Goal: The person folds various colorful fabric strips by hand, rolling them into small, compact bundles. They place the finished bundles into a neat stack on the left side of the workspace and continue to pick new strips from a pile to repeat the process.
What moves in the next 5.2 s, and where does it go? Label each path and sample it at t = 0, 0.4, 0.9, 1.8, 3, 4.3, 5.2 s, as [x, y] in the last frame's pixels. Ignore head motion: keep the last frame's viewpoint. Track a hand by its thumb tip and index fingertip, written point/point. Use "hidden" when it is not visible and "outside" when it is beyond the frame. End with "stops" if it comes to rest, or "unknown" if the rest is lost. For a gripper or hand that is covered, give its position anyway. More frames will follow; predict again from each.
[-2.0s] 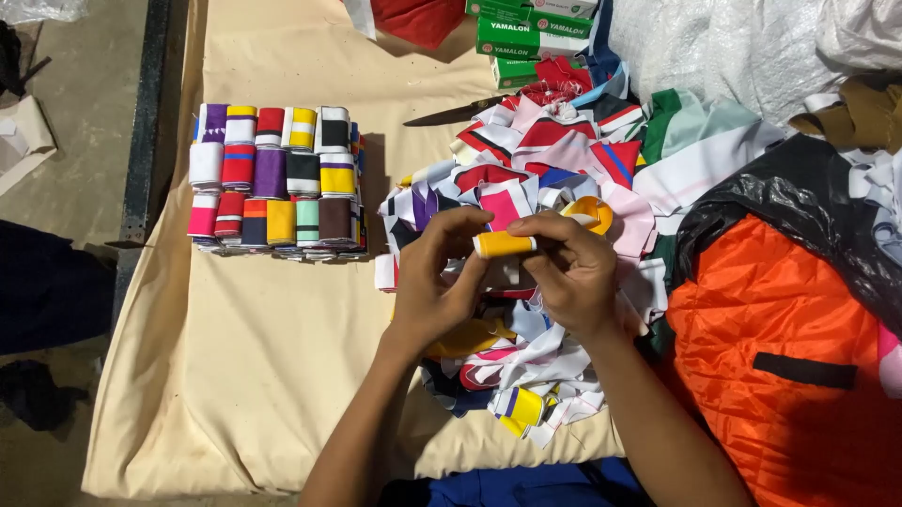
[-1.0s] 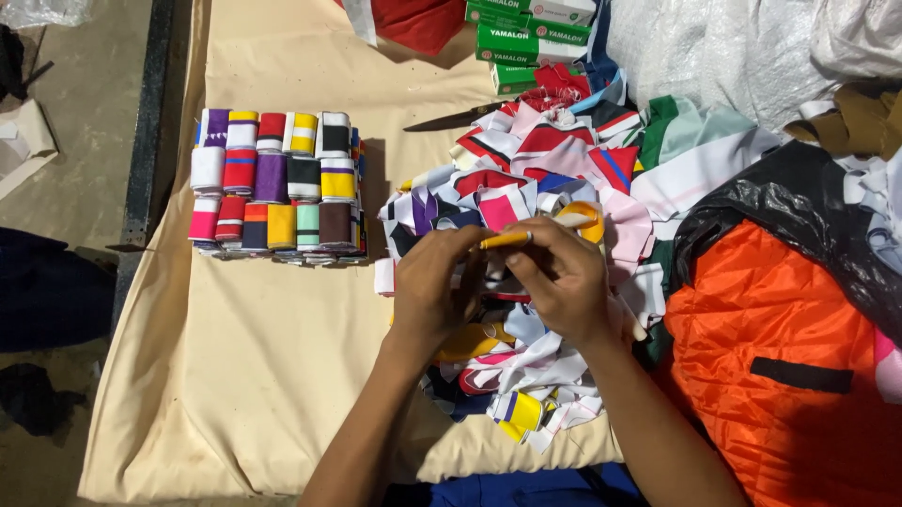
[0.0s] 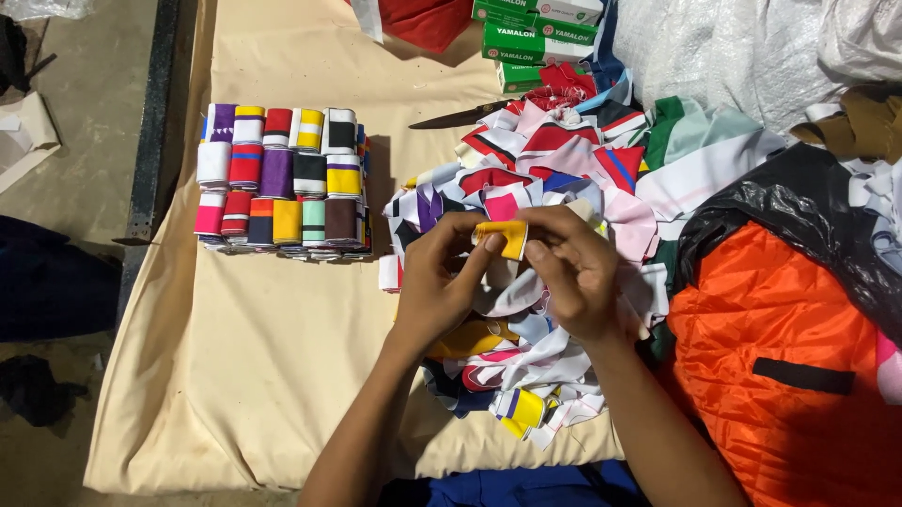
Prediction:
yellow fabric strip roll: [502, 238] [501, 230] [499, 231] [506, 248] [503, 234] [587, 152] [511, 242]
left hand: [494, 239]/[494, 224] [499, 249]/[496, 224] [488, 239]/[492, 220] [484, 241]/[499, 224] [502, 244]/[501, 225] [530, 323]/[521, 273] [465, 221]/[486, 197]
right hand: [541, 245]/[521, 218] [528, 244]/[518, 225] [515, 247]/[510, 228] [528, 246]/[520, 231] [515, 240]/[510, 221] [588, 164]/[591, 145] [537, 237]/[517, 229]

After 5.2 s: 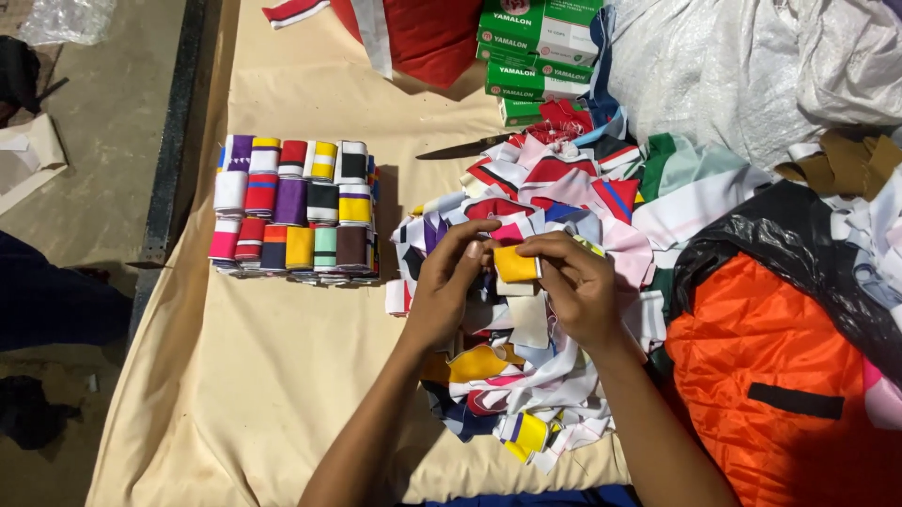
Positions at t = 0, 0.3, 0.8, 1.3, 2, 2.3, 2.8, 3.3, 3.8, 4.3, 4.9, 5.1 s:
yellow fabric strip roll: [516, 263] [505, 250] [503, 247] [509, 268] [502, 251] [507, 258] [504, 252] [501, 258] [493, 265] [503, 256] stops
left hand: [472, 243]/[491, 221] [504, 254]/[503, 238] [497, 254]/[501, 236] [495, 268]/[501, 258] [498, 259]/[497, 241] [498, 266]/[490, 223] [490, 260]/[494, 242] [495, 264]/[491, 230] [500, 265]/[494, 215] [487, 264]/[496, 220] [488, 258]/[487, 241] [489, 258]/[485, 238]
right hand: [540, 259]/[521, 251] [528, 263]/[525, 223] [515, 262]/[512, 241] [527, 269]/[522, 254] [512, 269]/[513, 235] [514, 267]/[506, 251] [515, 267]/[513, 248] [529, 263]/[510, 244] [509, 272]/[509, 248] [512, 266]/[511, 250] stops

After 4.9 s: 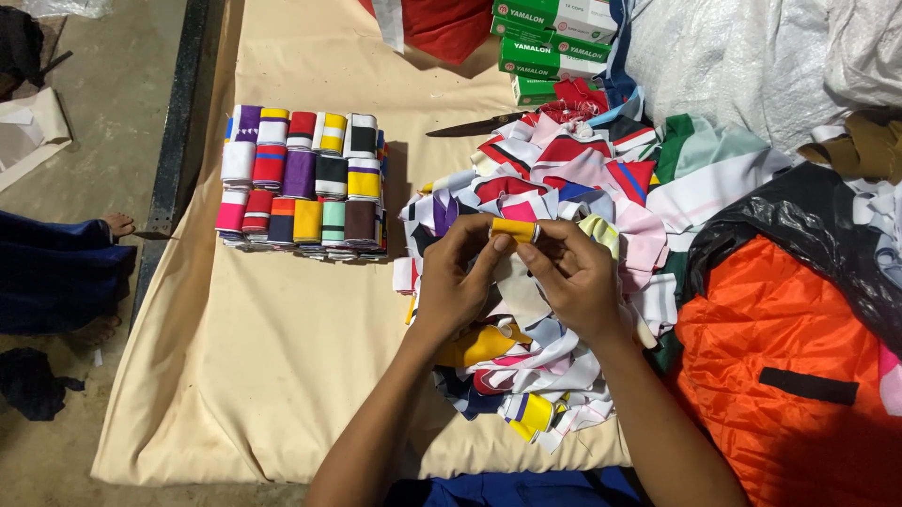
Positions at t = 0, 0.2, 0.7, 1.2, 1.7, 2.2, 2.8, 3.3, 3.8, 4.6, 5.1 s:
right hand: [532, 250]/[532, 232] [531, 251]/[528, 233] [550, 245]/[536, 232] [531, 248]/[526, 228] [526, 244]/[522, 223] [530, 247]/[531, 223] [546, 245]/[529, 230] [533, 244]/[532, 226] [536, 243]/[531, 226] [543, 241]/[524, 235] [530, 246]/[530, 212]

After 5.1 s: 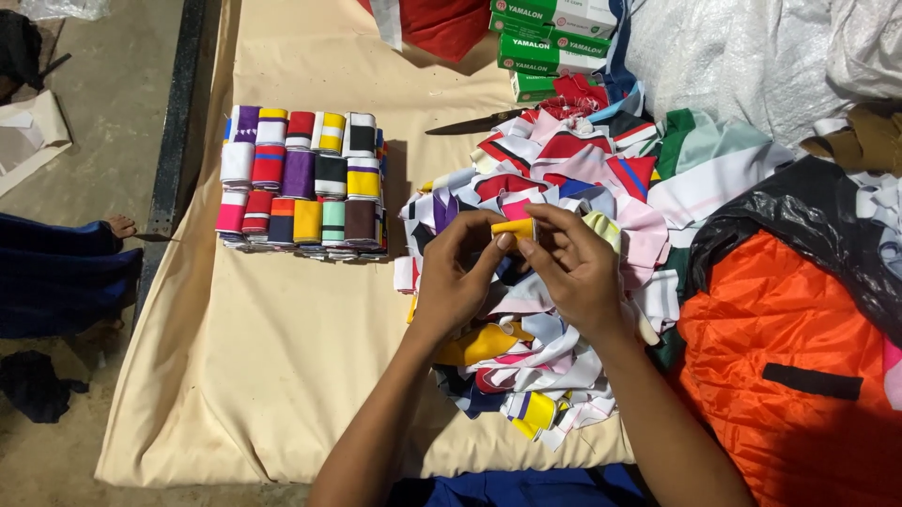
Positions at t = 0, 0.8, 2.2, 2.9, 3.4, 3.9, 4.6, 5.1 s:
yellow fabric strip roll: [513, 230] [518, 233] [477, 233] [259, 210] [258, 213] [260, 210] [269, 207] [269, 207]
pile of colorful fabric strips: [527, 306] [527, 306] [527, 306] [527, 306] [527, 306] [527, 306] [527, 306] [547, 298]
left hand: [507, 237]/[505, 216] [512, 239]/[513, 223] [463, 252]/[462, 236] [230, 255]/[206, 232] [237, 248]/[222, 218] [248, 249]/[227, 210] [479, 380]/[467, 271] [552, 293]/[546, 240]
right hand: [529, 244]/[528, 209] [533, 240]/[528, 228] [487, 233]/[485, 220] [246, 203]/[248, 190] [243, 204]/[251, 197] [254, 207]/[267, 200] [501, 341]/[492, 257] [592, 292]/[568, 234]

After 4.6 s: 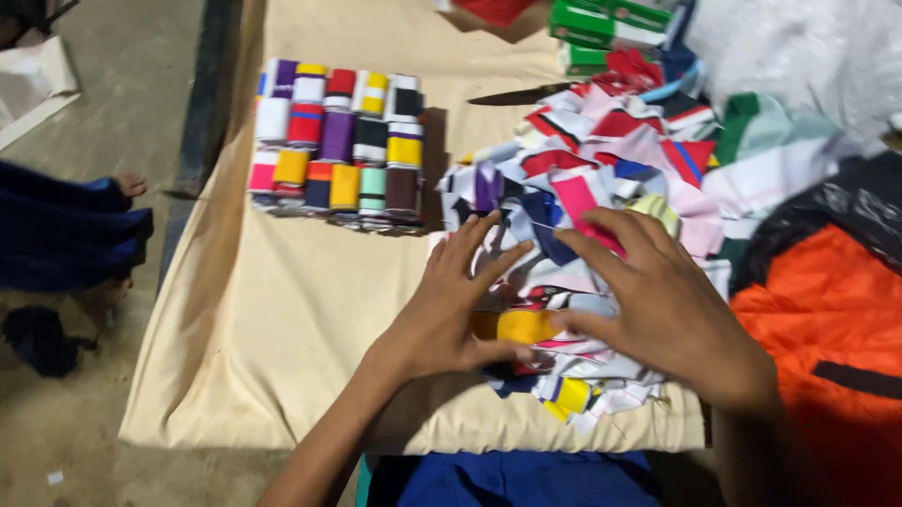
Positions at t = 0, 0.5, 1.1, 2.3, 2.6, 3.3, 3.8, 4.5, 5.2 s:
hot pink and white fabric strip: [579, 204] [579, 204] [579, 204] [855, 184] outside [755, 221] stops
blue and pink fabric strip: hidden hidden hidden hidden hidden hidden [748, 208] [854, 189] [709, 232]
pile of colorful fabric strips: [557, 282] [611, 283] [601, 286] [611, 298] stops
left hand: [532, 359]/[532, 247] [622, 278]/[623, 222] [555, 320]/[593, 218] [625, 266]/[624, 228] [596, 245]/[611, 213] [603, 203]/[606, 197] [604, 227]/[611, 231] [708, 258]/[698, 253] [661, 213]/[622, 218]
right hand: [557, 322]/[560, 234] [655, 281]/[642, 219] [663, 269]/[653, 240] outside outside [627, 270]/[630, 217] [796, 219]/[776, 190] outside [770, 222]/[748, 206]

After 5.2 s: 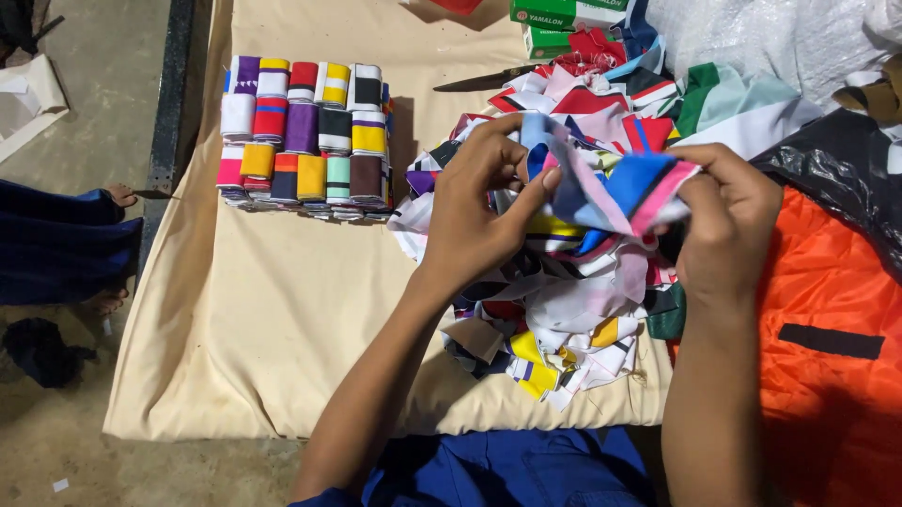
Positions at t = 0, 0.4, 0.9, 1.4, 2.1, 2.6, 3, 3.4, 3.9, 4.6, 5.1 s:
blue and pink fabric strip: [613, 190] [593, 191] [588, 190] [586, 172] [626, 136] [603, 176] [545, 191] [552, 198] [549, 207] stops
left hand: [553, 174]/[522, 183] [547, 183]/[531, 187] [544, 199]/[571, 162] [530, 179]/[530, 167] [549, 199]/[548, 184] [584, 231]/[567, 224] [525, 164]/[521, 131] [530, 183]/[525, 153] [524, 175]/[529, 161] [529, 176]/[533, 164] [529, 181]/[534, 168]
right hand: [678, 177]/[657, 163] [651, 211]/[654, 247] [605, 177]/[577, 169] [611, 165]/[595, 152] [695, 74]/[716, 64] [644, 118]/[636, 100] [570, 176]/[541, 142] [556, 162]/[554, 140] [550, 174]/[548, 165] [543, 186]/[545, 167] [555, 187]/[561, 174]

